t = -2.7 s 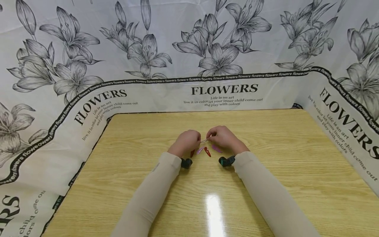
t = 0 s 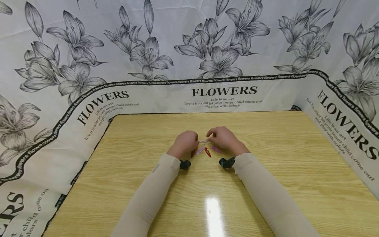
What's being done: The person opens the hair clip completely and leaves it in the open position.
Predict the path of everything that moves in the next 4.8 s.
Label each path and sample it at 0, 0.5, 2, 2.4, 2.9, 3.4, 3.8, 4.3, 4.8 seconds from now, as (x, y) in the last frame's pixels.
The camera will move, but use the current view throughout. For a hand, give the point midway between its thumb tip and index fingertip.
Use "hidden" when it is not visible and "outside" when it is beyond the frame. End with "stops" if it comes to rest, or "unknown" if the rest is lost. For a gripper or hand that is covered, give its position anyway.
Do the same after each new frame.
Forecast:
red snap hair clip: (193, 154) (193, 154) (193, 154) (193, 154) (193, 153) (192, 153) (193, 152) (195, 149) (197, 144)
left hand: (203, 143) (201, 145) (192, 154) (194, 157) (194, 158) (195, 158) (195, 157) (198, 153) (199, 147)
right hand: (213, 138) (211, 139) (203, 144) (201, 145) (200, 148) (199, 149) (201, 150) (205, 146) (208, 143)

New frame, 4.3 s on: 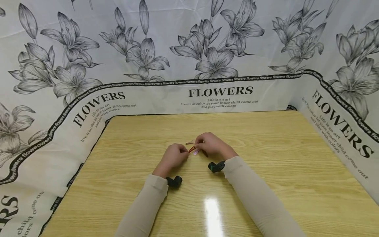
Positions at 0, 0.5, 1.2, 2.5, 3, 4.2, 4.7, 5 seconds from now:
red snap hair clip: (192, 149) (194, 145) (197, 143) (197, 145) (197, 146) stops
left hand: (194, 154) (196, 147) (199, 143) (200, 143) (202, 146) (199, 146) stops

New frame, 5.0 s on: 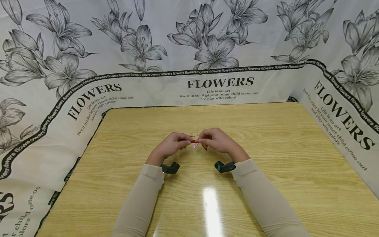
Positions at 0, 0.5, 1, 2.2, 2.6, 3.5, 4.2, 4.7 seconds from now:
red snap hair clip: (194, 142) (194, 142) (194, 143) (193, 145) (193, 143) (190, 141) (186, 142) (185, 143)
left hand: (198, 141) (197, 142) (197, 143) (196, 145) (196, 143) (194, 142) (189, 142) (187, 144)
right hand: (204, 141) (204, 142) (204, 142) (204, 143) (203, 142) (200, 139) (196, 140) (194, 140)

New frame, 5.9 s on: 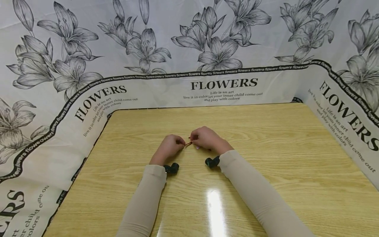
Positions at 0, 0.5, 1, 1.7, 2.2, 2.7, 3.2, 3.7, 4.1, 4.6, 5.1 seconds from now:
light lilac snap hair clip: (197, 147) (197, 147) (197, 147) (197, 147) (197, 147) (200, 145) (201, 144) (200, 141) (201, 137) (201, 133) (202, 132)
left hand: (191, 145) (191, 143) (195, 143) (199, 145) (200, 148) (203, 149) (204, 148) (202, 143) (203, 136) (204, 133) (205, 130)
right hand: (198, 141) (200, 141) (203, 139) (206, 139) (207, 141) (208, 142) (208, 144) (208, 140) (209, 135) (210, 132) (211, 131)

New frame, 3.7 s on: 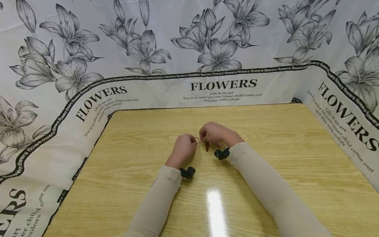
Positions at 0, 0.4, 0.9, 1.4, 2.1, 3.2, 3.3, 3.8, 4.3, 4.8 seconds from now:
light lilac snap hair clip: (200, 141) (200, 136) (201, 133) stops
left hand: (201, 143) (203, 136) (204, 133) stops
right hand: (208, 140) (208, 136) (210, 133) (210, 131) (210, 132) stops

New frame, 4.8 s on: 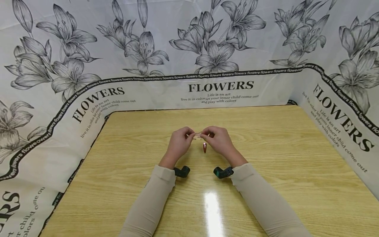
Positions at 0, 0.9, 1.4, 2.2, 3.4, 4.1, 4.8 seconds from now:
light lilac snap hair clip: (198, 134) (195, 139) (194, 140) (194, 141) stops
left hand: (201, 134) (199, 138) (197, 140) (196, 142) stops
right hand: (206, 135) (205, 139) (203, 140) (203, 142) (202, 143) (202, 143) (205, 139)

